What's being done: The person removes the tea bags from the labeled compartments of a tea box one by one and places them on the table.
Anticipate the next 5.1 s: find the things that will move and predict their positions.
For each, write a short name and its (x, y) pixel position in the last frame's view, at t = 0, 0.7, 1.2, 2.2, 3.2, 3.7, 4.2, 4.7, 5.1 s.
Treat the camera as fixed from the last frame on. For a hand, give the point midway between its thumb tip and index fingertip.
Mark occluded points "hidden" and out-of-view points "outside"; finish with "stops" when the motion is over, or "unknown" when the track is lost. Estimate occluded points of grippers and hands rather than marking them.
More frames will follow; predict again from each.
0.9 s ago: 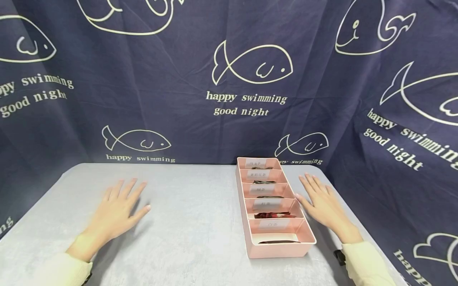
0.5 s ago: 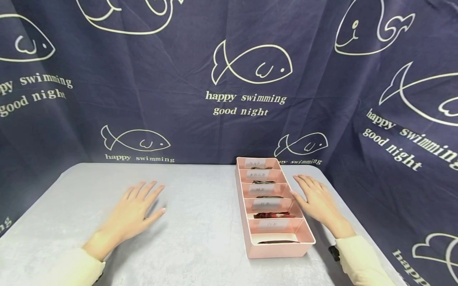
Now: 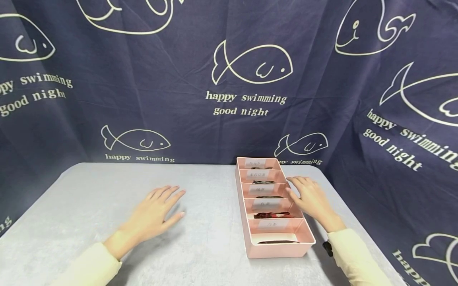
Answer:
white and black tea bag: (278, 242) (278, 242) (278, 242) (278, 242) (281, 242) (279, 241) (279, 237) (274, 223) (264, 203)
left hand: (188, 203) (212, 210) (230, 212) (266, 236) (274, 247) (275, 245) (273, 234) (269, 215) (258, 192)

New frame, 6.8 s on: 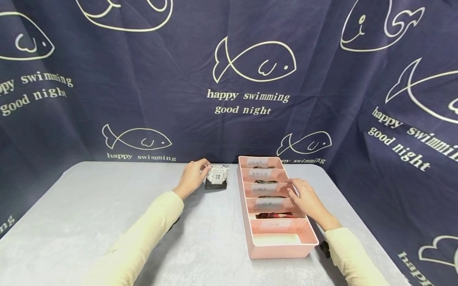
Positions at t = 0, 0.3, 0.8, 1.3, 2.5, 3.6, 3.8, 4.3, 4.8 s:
left hand: (215, 167) (214, 168) (212, 169) (212, 168) (240, 184) (268, 211) stops

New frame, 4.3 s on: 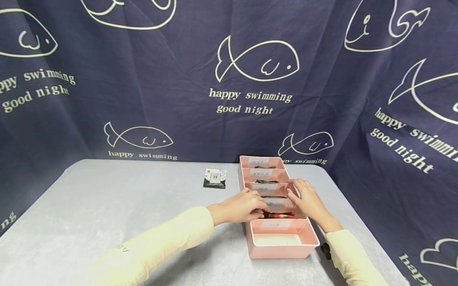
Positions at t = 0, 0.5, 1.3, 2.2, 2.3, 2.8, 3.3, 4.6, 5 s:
red and black tea bag: (276, 214) (275, 212) (272, 211) (268, 193) (264, 190) (236, 180) (206, 177) (189, 176) (189, 174)
left hand: (271, 216) (268, 214) (267, 207) (264, 184) (261, 181) (232, 171) (202, 168) (186, 167) (184, 165)

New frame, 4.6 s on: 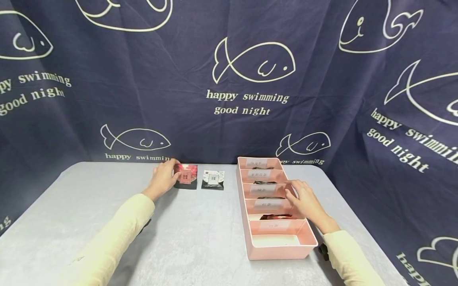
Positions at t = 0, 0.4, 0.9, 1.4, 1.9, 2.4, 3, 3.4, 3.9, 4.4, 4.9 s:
left hand: (183, 169) (182, 167) (189, 170) (205, 176) (233, 190) (255, 204) (268, 216) (269, 218) (269, 220) stops

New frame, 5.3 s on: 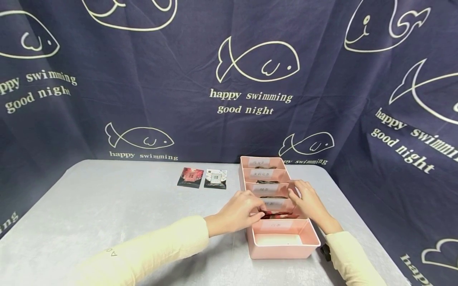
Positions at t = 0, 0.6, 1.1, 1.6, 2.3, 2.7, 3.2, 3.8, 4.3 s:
red and black tea bag: (276, 214) (270, 205) (264, 191) (233, 182) (184, 173) (168, 174) (163, 175) stops
left hand: (269, 214) (265, 198) (258, 184) (228, 175) (180, 166) (163, 166) (157, 166) stops

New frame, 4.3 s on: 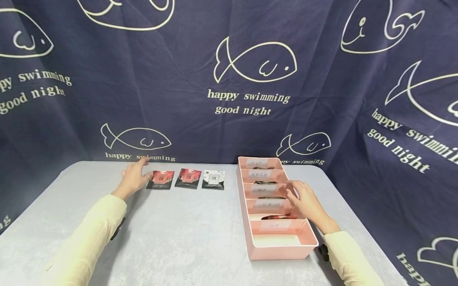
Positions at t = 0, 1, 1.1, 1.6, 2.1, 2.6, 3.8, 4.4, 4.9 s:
left hand: (153, 166) (194, 181) (199, 185) (227, 201) (250, 207) (264, 213) (272, 214) (272, 214) (270, 206)

